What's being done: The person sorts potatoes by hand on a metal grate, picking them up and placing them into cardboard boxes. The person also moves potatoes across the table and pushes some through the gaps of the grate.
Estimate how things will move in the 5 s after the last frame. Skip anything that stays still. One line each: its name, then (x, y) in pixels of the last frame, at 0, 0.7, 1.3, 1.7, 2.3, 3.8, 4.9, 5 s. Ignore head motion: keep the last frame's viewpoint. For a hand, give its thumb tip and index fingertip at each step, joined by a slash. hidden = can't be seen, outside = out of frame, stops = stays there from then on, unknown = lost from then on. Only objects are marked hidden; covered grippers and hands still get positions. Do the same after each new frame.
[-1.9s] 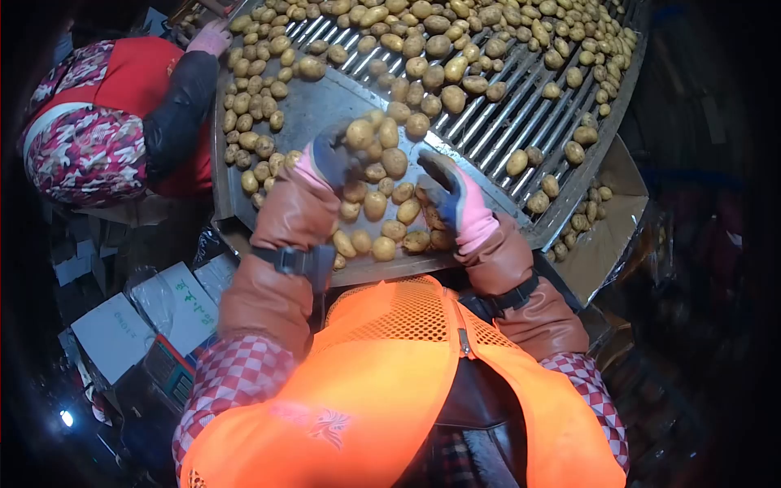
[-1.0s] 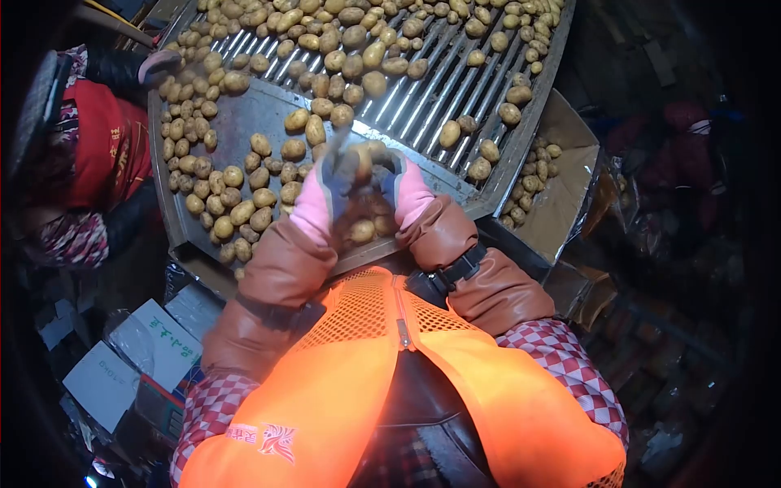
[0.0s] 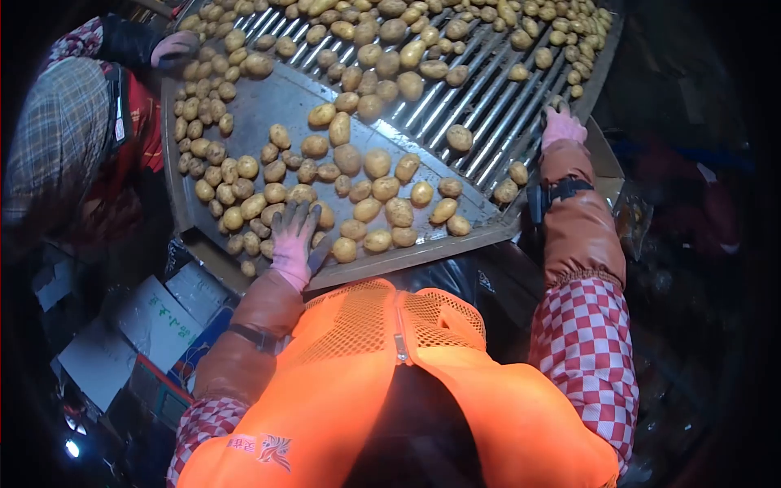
left hand: (324, 241)/(317, 206) (288, 159)/(274, 139) (234, 237)/(223, 223) (247, 211)/(245, 188) (326, 195)/(328, 165) (251, 191)/(250, 187) (277, 215)/(264, 200) (277, 166)/(261, 146)
right hand: (551, 124)/(550, 108) (531, 173)/(540, 153) (367, 205)/(363, 176) (399, 194)/(396, 169) (401, 204)/(385, 182) (435, 201)/(430, 199) (440, 172)/(435, 144) (407, 203)/(383, 173)

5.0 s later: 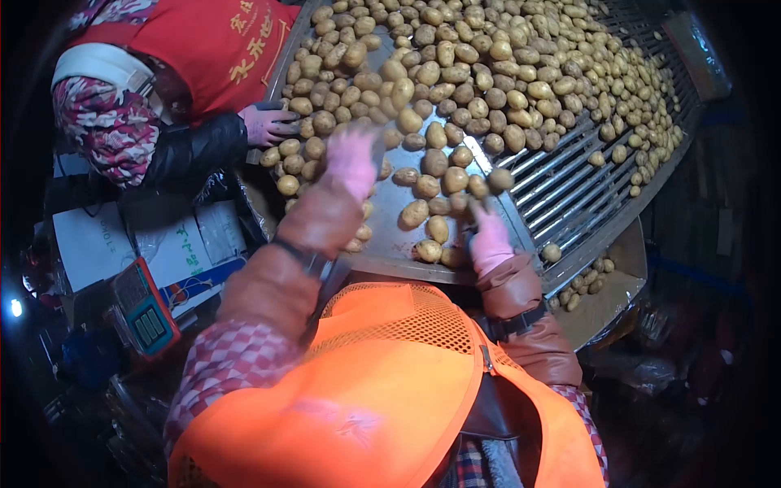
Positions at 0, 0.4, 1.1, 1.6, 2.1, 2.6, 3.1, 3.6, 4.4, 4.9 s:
handful of small potatoes: hidden hidden (479, 194) (492, 209) (513, 238) (492, 246) (515, 260) (544, 346) (536, 264) (540, 288)
left hand: (387, 151)/(379, 127) (364, 180)/(368, 161) (458, 127)/(465, 110) (460, 163)/(460, 152) (373, 125)/(372, 120) (464, 166)/(460, 150) (461, 202)/(461, 178) (478, 122)/(481, 90) (524, 256)/(549, 226) (427, 230)/(442, 194)
right hand: (481, 231)/(472, 198) (482, 224)/(478, 208) (489, 186)/(471, 175) (518, 190)/(490, 182) (526, 217)/(512, 218) (508, 223)/(483, 207) (539, 251)/(511, 226) (564, 345)/(555, 326) (563, 272)/(548, 250) (564, 284)/(550, 262)

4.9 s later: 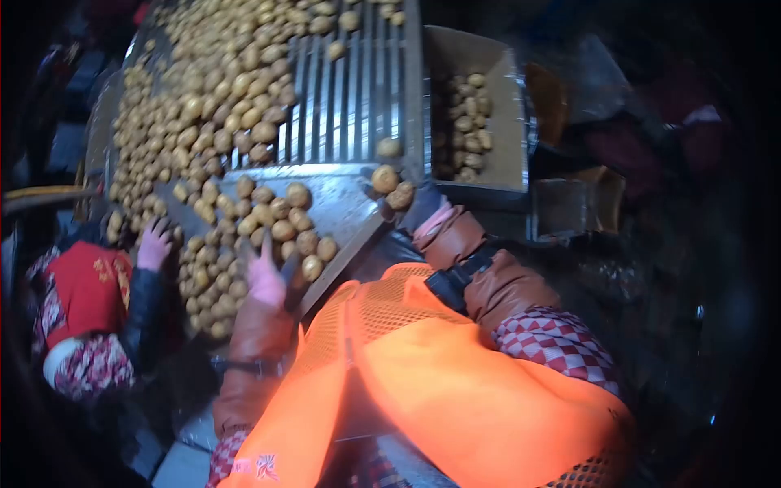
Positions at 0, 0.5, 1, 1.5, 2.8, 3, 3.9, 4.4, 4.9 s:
handful of small potatoes: (393, 187) (528, 187) hidden hidden hidden hidden hidden hidden hidden
small round potato: hidden hidden hidden hidden (283, 234) (297, 222) hidden hidden hidden
left hand: (290, 257)/(265, 228) (287, 262)/(265, 237) (292, 267)/(267, 240) (277, 292)/(252, 279) (203, 217)/(196, 198) (225, 210)/(219, 197) (254, 237)/(236, 226) (249, 239)/(232, 224) (253, 241)/(236, 232)
right hand: (403, 157)/(373, 161) (544, 170)/(527, 163) (471, 123)/(450, 114) (302, 179)/(300, 167) (268, 221)/(257, 226) (275, 195)/(267, 210) (248, 94)/(237, 88) (274, 89)/(271, 90) (262, 94)/(258, 86)

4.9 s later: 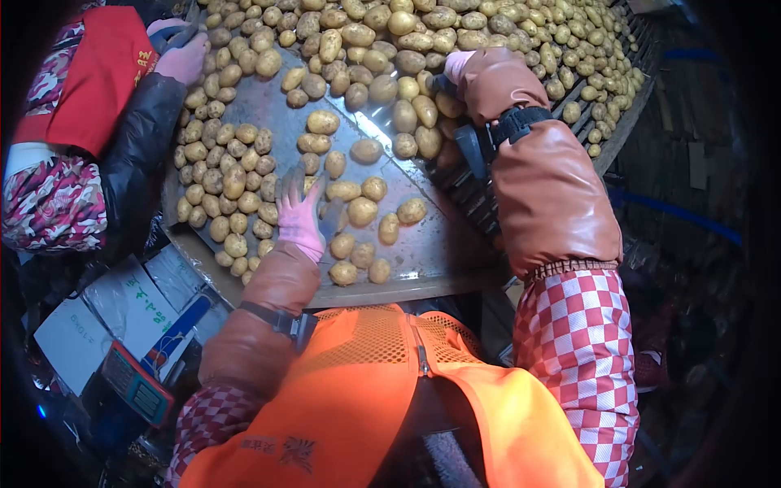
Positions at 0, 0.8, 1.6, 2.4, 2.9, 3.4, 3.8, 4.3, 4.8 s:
handful of brown potatoes: hidden (478, 207) (499, 192) (526, 226) (572, 289) hidden hidden hidden hidden
left hand: (329, 204)/(318, 179) (398, 119)/(388, 84) (442, 102)/(466, 95) (454, 116)/(459, 107) (449, 184)/(451, 170) (488, 245)/(504, 222) (481, 286)/(485, 264) (325, 264)/(321, 225) (242, 236)/(232, 212)
right hand: (474, 95)/(475, 81) (498, 195)/(479, 181) (540, 193)/(508, 173) (539, 219)/(532, 206) (588, 287)/(585, 280) (541, 246)/(532, 222) (543, 327)/(544, 317) (544, 256)/(527, 231) (431, 187)/(435, 171)

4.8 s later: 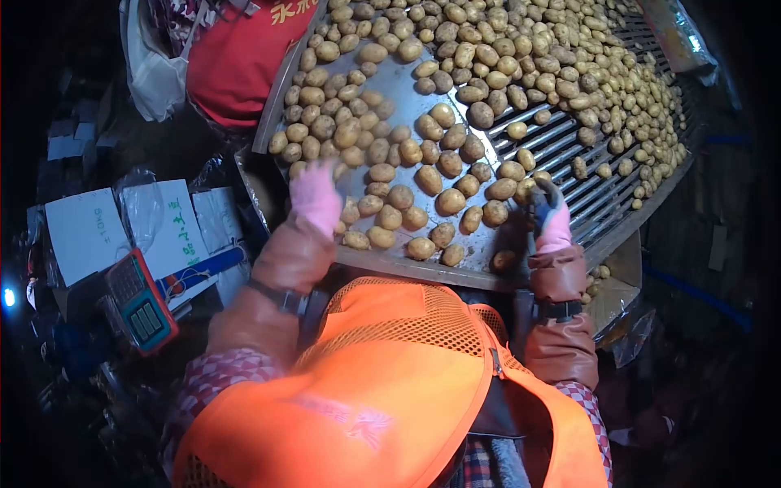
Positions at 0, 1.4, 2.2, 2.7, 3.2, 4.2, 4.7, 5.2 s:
brownish potato: (541, 181) (633, 344) hidden hidden hidden hidden hidden hidden
oblong yellow potato: hidden hidden hidden hidden hidden (520, 206) (529, 235) (535, 263)
left hand: (340, 183)/(339, 158) (418, 150)/(419, 129) (383, 207)/(398, 184) (443, 202)/(455, 181) (399, 200)/(408, 177) (499, 162)/(505, 143) (431, 202)/(455, 186) (482, 211)/(480, 192)
right hand: (524, 189)/(527, 179) (634, 348)/(633, 323) (494, 210)/(493, 195) (480, 224)/(477, 211) (488, 200)/(497, 172) (541, 228)/(525, 203) (597, 301)/(588, 276) (546, 255)/(538, 236)

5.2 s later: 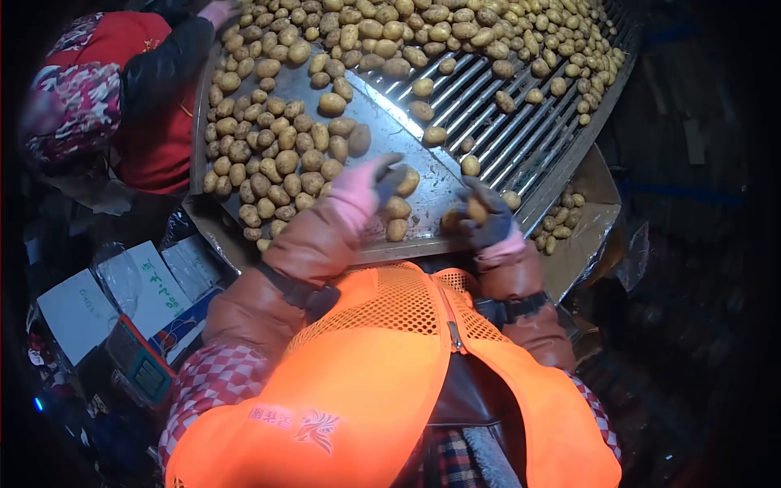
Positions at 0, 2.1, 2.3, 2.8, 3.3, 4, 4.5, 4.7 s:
left hand: (396, 176)/(392, 159) (371, 210)/(369, 175) (346, 216)/(349, 186) (338, 174)/(343, 146) (244, 194)/(240, 171) (223, 198)/(220, 181) (214, 176)/(229, 174) (226, 182)/(271, 184)
right hand: (484, 198)/(473, 182) (574, 291)/(572, 282) (534, 216)/(527, 195) (405, 178)/(404, 155) (386, 180)/(385, 156) (391, 187)/(387, 171) (358, 201)/(352, 183) (311, 202)/(300, 174)

